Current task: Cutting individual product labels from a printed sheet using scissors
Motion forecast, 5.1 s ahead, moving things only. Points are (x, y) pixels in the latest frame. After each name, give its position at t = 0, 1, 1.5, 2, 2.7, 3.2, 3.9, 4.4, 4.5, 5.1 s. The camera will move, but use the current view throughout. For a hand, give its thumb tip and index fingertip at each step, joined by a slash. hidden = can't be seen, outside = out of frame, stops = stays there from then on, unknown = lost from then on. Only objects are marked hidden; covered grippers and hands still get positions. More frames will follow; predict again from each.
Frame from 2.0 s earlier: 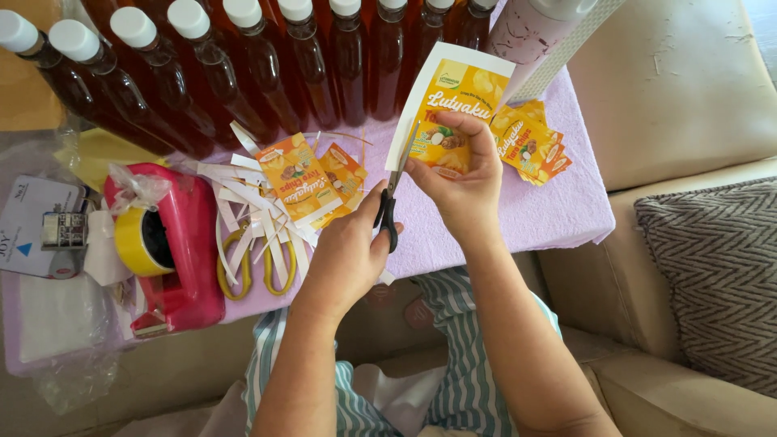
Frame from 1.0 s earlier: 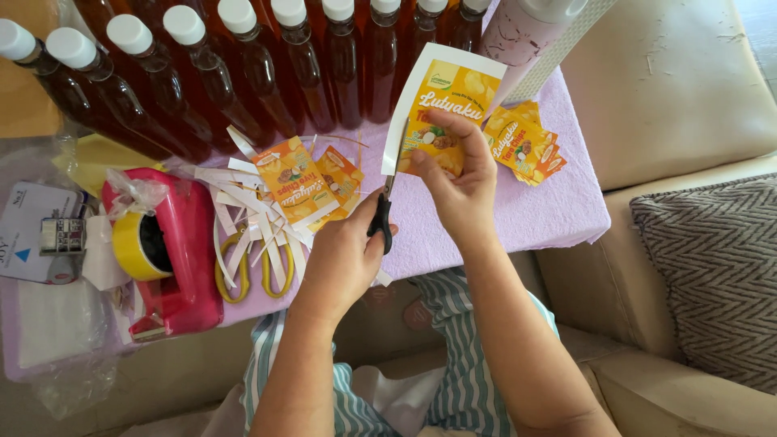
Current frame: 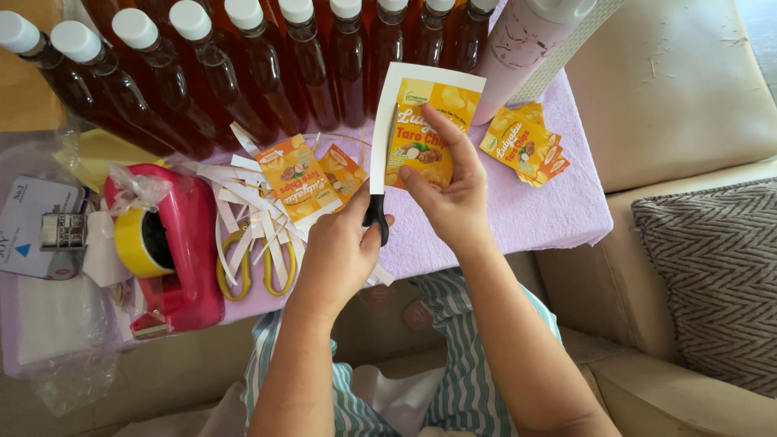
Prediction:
black-handled scissors: (376, 202) (371, 215) (372, 216) (378, 215) (361, 190) (339, 160) (306, 151) (396, 201) stops
yellow taro chips label: (429, 130) (411, 140) (411, 140) (406, 143) (388, 153) (399, 167) (390, 141) (459, 135) (458, 136) (453, 139)
long white paper strip: hidden hidden hidden hidden (345, 166) (304, 165) stops
left hand: (391, 221)/(378, 187) (388, 214)/(369, 181) (387, 214)/(367, 182) (383, 213)/(369, 191) (380, 210)/(367, 209) (367, 191)/(337, 157) (350, 170)/(324, 146) (420, 229)/(393, 189) (420, 229)/(393, 189) (411, 222)/(388, 183)
right hand: (403, 168)/(432, 106) (386, 180)/(406, 121) (387, 179)/(406, 121) (385, 181)/(398, 128) (377, 189)/(376, 140) (419, 207)/(432, 110) (382, 189)/(384, 164) (426, 140)/(422, 149) (424, 139)/(422, 145) (418, 147)/(417, 149)

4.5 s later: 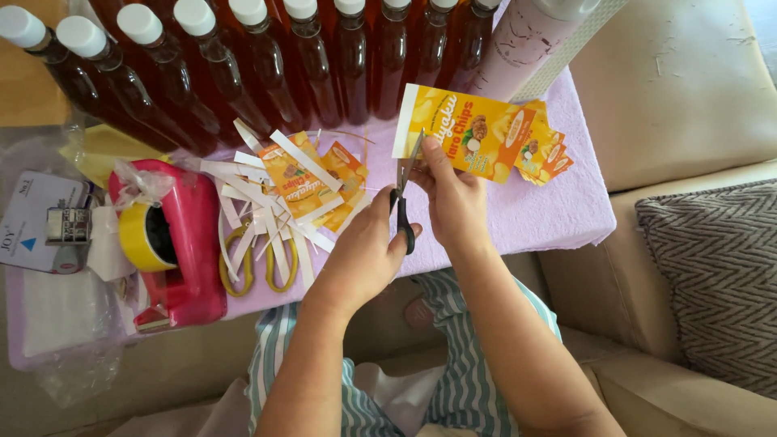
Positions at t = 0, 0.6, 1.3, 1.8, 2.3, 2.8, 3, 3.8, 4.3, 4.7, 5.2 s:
black-handled scissors: (399, 197) (396, 192) (395, 192) (395, 192) (394, 194) (389, 185) (389, 185) (394, 187) (394, 181) (363, 171) (232, 167)
yellow taro chips label: (463, 132) (458, 135) (459, 136) (460, 135) (461, 136) (447, 143) (447, 143) (450, 143) (459, 150) (535, 154) (519, 145)
left hand: (424, 225)/(397, 185) (415, 219)/(392, 179) (410, 219)/(391, 182) (406, 220)/(392, 189) (404, 220)/(393, 192) (403, 211)/(388, 184) (402, 212)/(388, 184) (408, 213)/(397, 196) (406, 208)/(396, 192) (387, 198)/(368, 176) (276, 178)/(244, 155)
right hand: (428, 135)/(426, 141) (422, 143)/(421, 146) (423, 145)/(422, 146) (422, 145)/(421, 146) (425, 145)/(422, 147) (411, 155)/(410, 158) (411, 155)/(410, 157) (411, 153)/(410, 157) (422, 156)/(424, 161) (502, 139)/(498, 144) (371, 166)/(381, 145)

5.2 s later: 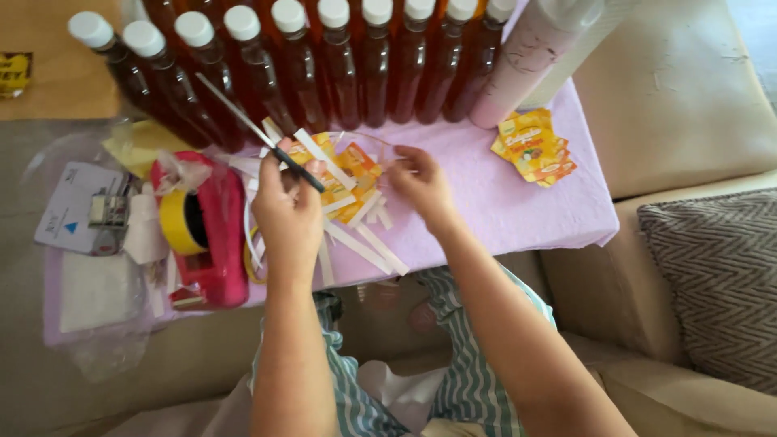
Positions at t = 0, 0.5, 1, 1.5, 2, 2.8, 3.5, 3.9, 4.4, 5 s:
black-handled scissors: (277, 151) (297, 155) (298, 147) (376, 166) (397, 181) (393, 182) (390, 182) (391, 181) (385, 174) (385, 176)
yellow taro chips label: (358, 172) (381, 125) (386, 130) (459, 132) (460, 120) (454, 117) (454, 119) (455, 118) (440, 124) (440, 124)
left hand: (314, 163)/(287, 141) (334, 177)/(300, 154) (335, 161)/(305, 138) (404, 192)/(378, 152) (409, 207)/(386, 165) (401, 207)/(382, 167) (394, 208)/(382, 172) (395, 207)/(386, 172) (401, 197)/(386, 165) (392, 202)/(388, 172)
right hand: (391, 165)/(400, 147) (417, 137)/(422, 130) (425, 145)/(431, 141) (419, 140)/(417, 148) (415, 131)/(414, 132) (411, 130)/(410, 129) (410, 130)/(409, 130) (410, 129)/(410, 132) (392, 141)/(397, 145) (393, 143)/(398, 146)

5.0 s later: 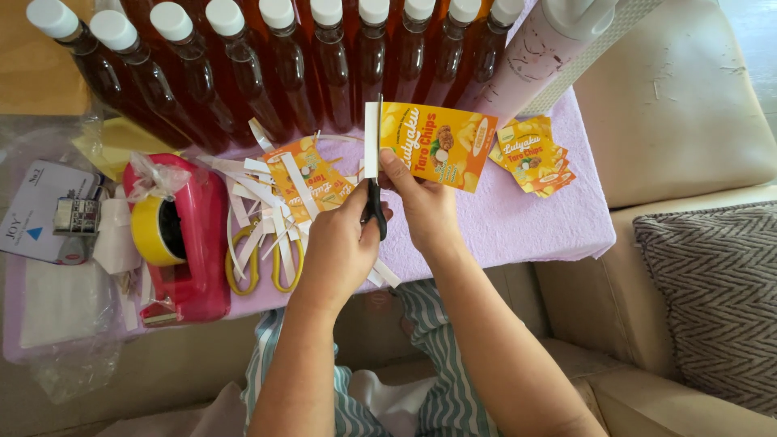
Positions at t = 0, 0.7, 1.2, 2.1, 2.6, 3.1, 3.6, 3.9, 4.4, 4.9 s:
black-handled scissors: (374, 188) (366, 179) (323, 166) (236, 165) (263, 161) (287, 161) (351, 159) (390, 187) (402, 192) (399, 191)
yellow taro chips label: (435, 144) (500, 153) (531, 158) stops
yellow taro chips label: (307, 178) (307, 178) (307, 178) (320, 176) (372, 175) (424, 126) (433, 151) (475, 138) stops
yellow taro chips label: hidden hidden hidden (362, 198) (364, 214) (392, 214) stops
left hand: (381, 218)/(376, 183) (388, 210)/(366, 183) (354, 192)/(333, 168) (283, 175)/(248, 149) (304, 174)/(273, 149) (329, 176)/(297, 147) (379, 180)/(355, 143) (408, 215)/(383, 167) (411, 225)/(391, 182) (402, 224)/(390, 180)
right hand: (382, 154)/(387, 155) (449, 142)/(443, 152) (459, 137)/(448, 137) (362, 167)/(371, 167) (393, 183)/(393, 161) (428, 133)/(433, 130) (396, 169)/(400, 165) (430, 145)/(427, 147) (431, 137)/(427, 136) (430, 141)/(427, 136)

